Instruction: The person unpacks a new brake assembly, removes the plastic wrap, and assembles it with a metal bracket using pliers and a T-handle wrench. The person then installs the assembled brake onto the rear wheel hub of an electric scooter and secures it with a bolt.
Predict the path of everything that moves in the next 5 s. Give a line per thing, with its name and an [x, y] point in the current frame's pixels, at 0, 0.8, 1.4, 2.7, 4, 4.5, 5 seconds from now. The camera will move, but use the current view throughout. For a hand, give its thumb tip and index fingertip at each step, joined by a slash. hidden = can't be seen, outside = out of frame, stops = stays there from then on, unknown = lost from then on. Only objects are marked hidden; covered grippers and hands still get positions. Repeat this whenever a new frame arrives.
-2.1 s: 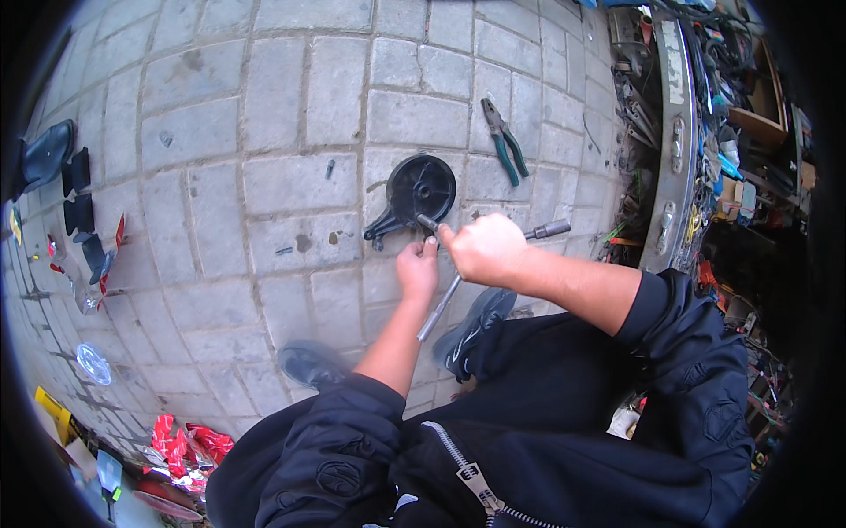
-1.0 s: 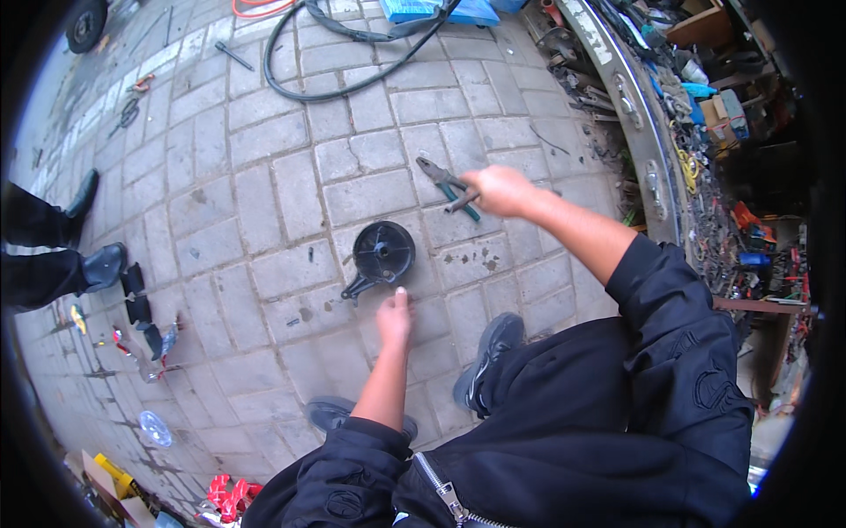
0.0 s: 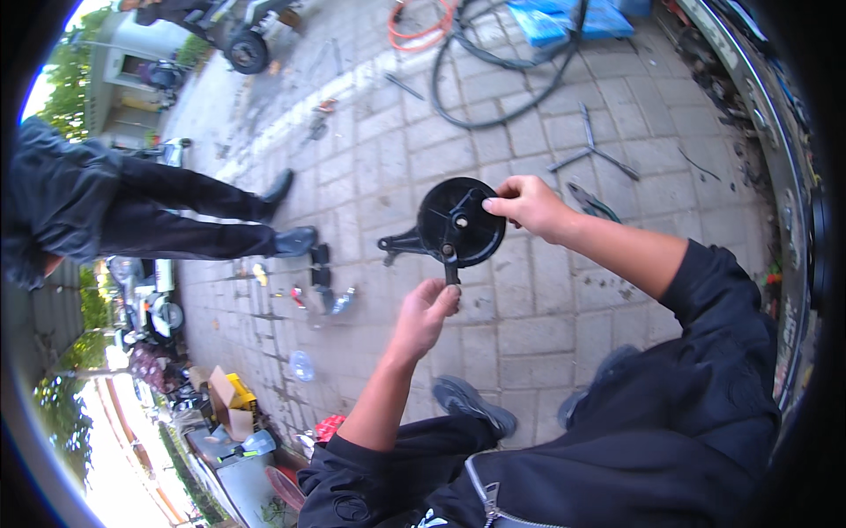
black drum brake assembly with green shoes: [460, 222] [321, 192] [299, 199] [369, 216] [392, 216] [396, 214] [390, 218]
left hand: [455, 287]/[456, 292] [392, 243]/[359, 218] [373, 263]/[309, 213] [372, 312]/[390, 256] [345, 269]/[357, 262] [348, 268]/[357, 260] [341, 274]/[346, 260]
right hand: [484, 203]/[491, 204] [323, 221]/[323, 202] [306, 231]/[312, 209] [329, 160]/[368, 156] [406, 174]/[398, 195] [408, 176]/[403, 194] [406, 174]/[395, 193]

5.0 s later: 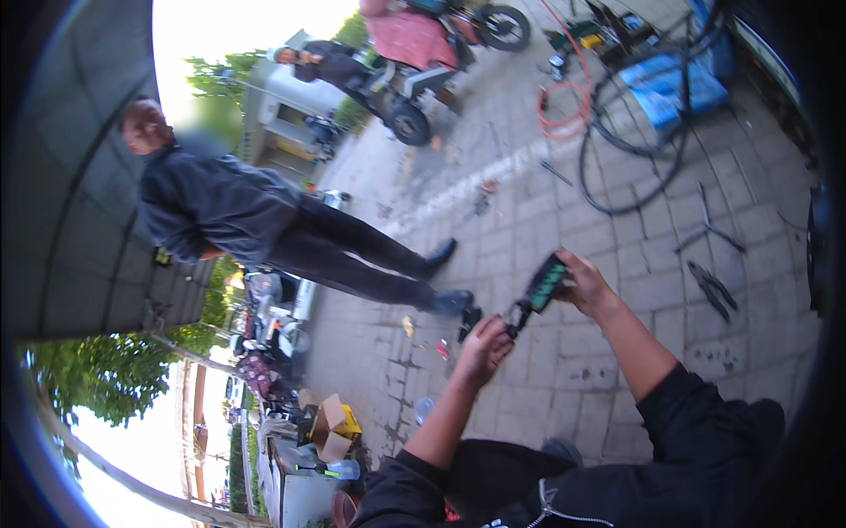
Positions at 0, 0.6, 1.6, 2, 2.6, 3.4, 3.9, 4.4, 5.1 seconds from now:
black drum brake assembly with green shoes: [545, 282] [534, 296] [542, 297] [544, 292] [539, 299] [537, 305] [537, 302] [538, 304] [555, 294]
left hand: [498, 324]/[502, 316] [472, 319]/[501, 328] [486, 324]/[498, 331] [489, 324]/[493, 330] [483, 325]/[496, 333] [480, 328]/[499, 336] [484, 328]/[496, 336] [483, 330]/[497, 335] [484, 329]/[502, 352]
right hand: [561, 247]/[550, 262] [546, 260]/[538, 280] [556, 260]/[542, 278] [560, 257]/[546, 276] [554, 264]/[541, 281] [550, 268]/[539, 286] [550, 266]/[536, 282] [550, 267]/[539, 284] [581, 261]/[558, 283]

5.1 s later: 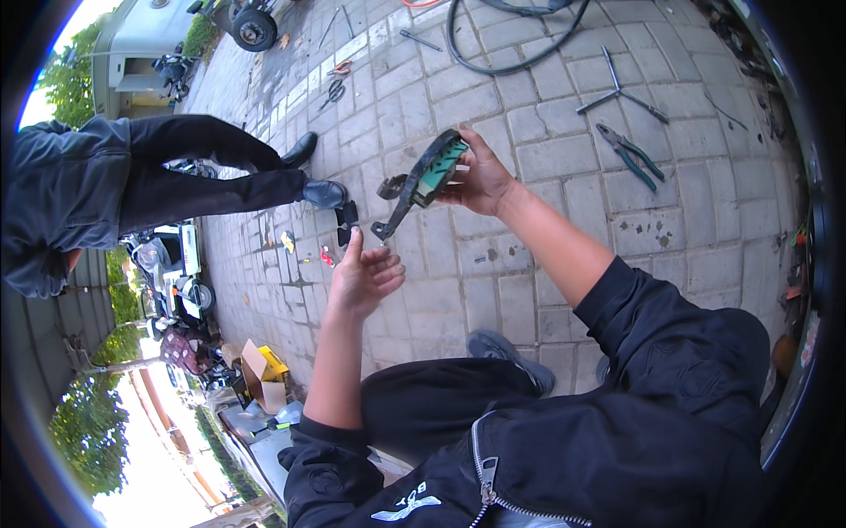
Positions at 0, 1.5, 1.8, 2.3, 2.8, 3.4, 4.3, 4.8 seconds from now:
black drum brake assembly with green shoes: [435, 169] [399, 73] [405, 107] [559, 180] [291, 106] [228, 160] [205, 184] [202, 115]
left hand: [354, 230]/[385, 252] [420, 170]/[459, 165] [411, 198]/[451, 196] [371, 465]/[378, 461] [325, 491]/[340, 497] [309, 464]/[319, 469] [170, 303]/[176, 312] [174, 225]/[175, 231]
right hand: [462, 124]/[436, 155] [478, 135]/[484, 122] [453, 159]/[468, 160] [604, 144]/[615, 177] [298, 37]/[284, 64] [196, 140]/[202, 119] [196, 193]/[203, 190] [194, 128]/[198, 128]

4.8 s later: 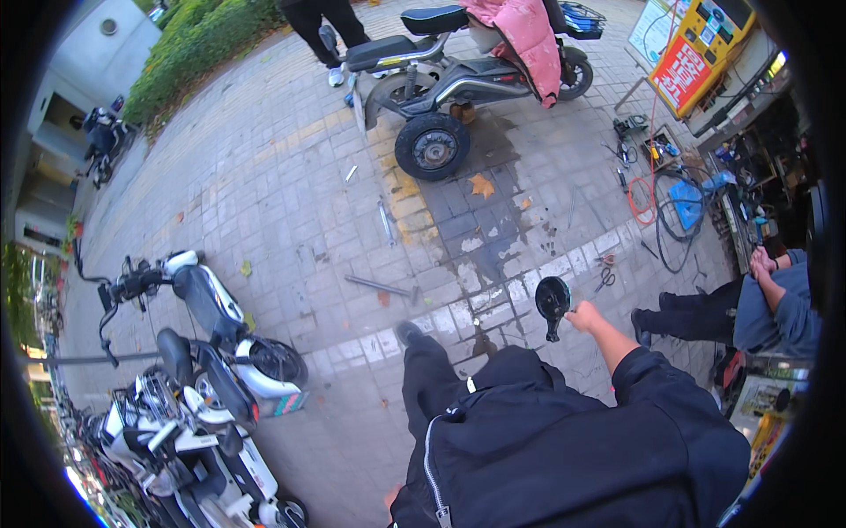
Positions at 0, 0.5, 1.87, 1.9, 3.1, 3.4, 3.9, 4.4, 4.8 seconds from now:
black drum brake assembly with green shoes: [553, 298] [515, 337] [442, 168] [442, 167] [439, 159] stops
left hand: [401, 470]/[401, 476] [251, 263]/[254, 270] [378, 169]/[388, 169] [378, 169]/[389, 168] [367, 160]/[379, 159] [364, 160]/[377, 159] [371, 158]/[384, 156] [416, 132]/[426, 117] [414, 132]/[425, 118]
right hand: [564, 319]/[574, 319] [523, 349]/[529, 353] [431, 187]/[428, 185] [431, 186]/[428, 184] [428, 170]/[455, 153] [435, 152]/[453, 159] [431, 153]/[455, 159] [426, 165]/[451, 151] [431, 152]/[456, 160]

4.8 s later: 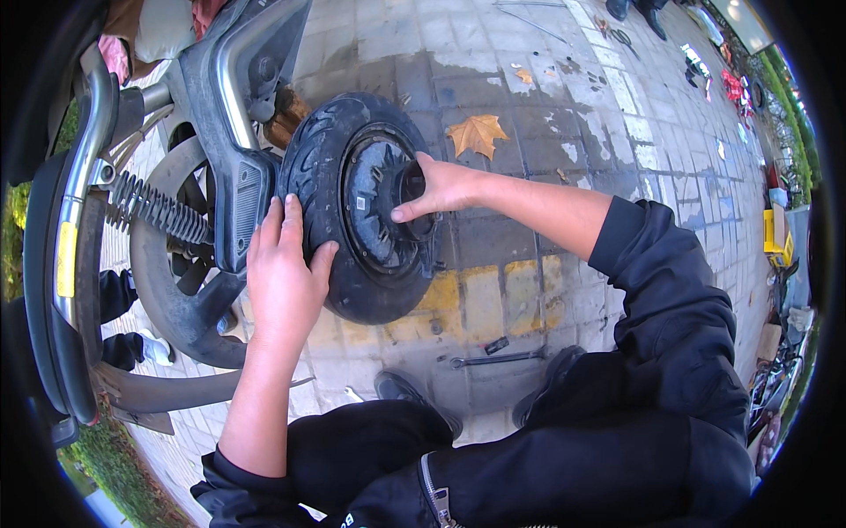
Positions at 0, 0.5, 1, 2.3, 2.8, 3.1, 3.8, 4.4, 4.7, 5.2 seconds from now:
small dark metal bracket: [496, 345] [496, 345] [496, 345] [496, 345] [496, 345] [496, 345] [496, 345] [496, 345] [515, 329] [552, 295]
left hand: [324, 248]/[289, 198] [320, 248]/[284, 197] [320, 246]/[285, 195] [324, 249]/[289, 196] [320, 243]/[278, 193] [315, 256]/[268, 214] [307, 263]/[263, 221] [466, 373]/[460, 362] [492, 345]/[492, 340] [550, 309]/[546, 296]
right hand: [396, 217]/[415, 163] [418, 242]/[395, 159] [407, 240]/[406, 150] [467, 40]/[349, 51] [526, 246]/[475, 223] [546, 222]/[491, 190] [516, 153]/[443, 132] [600, 269]/[571, 253] [619, 250]/[556, 265] [627, 238]/[552, 241]

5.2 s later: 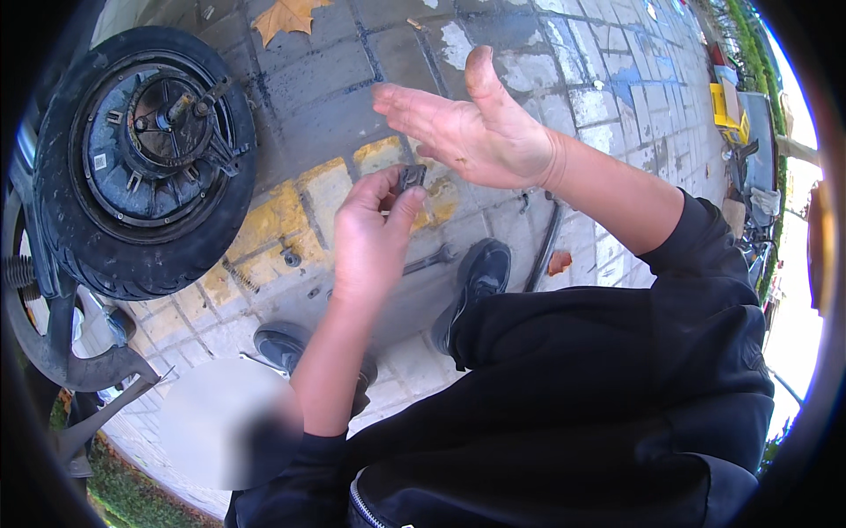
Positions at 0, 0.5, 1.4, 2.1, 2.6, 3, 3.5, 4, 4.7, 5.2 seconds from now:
small dark metal bracket: [410, 178] [431, 177] [431, 165] [429, 169] [413, 145] [426, 142] [433, 138] [440, 140] [397, 219] [358, 252]
left hand: [416, 199]/[407, 182] [428, 193]/[414, 177] [431, 181]/[415, 170] [423, 188]/[412, 173] [408, 159]/[394, 152] [429, 154]/[410, 153] [439, 159]/[421, 161] [441, 165]/[424, 166] [413, 218]/[390, 199] [24, 240]/[18, 234]
right hand: [490, 43]/[379, 97] [429, 98]/[371, 104] [417, 130]/[373, 79] [481, 52]/[384, 67] [499, 18]/[376, 67] [481, 24]/[375, 49] [496, 12]/[385, 47] outside/[406, 38] [457, 148]/[455, 126] [376, 197]/[368, 171]

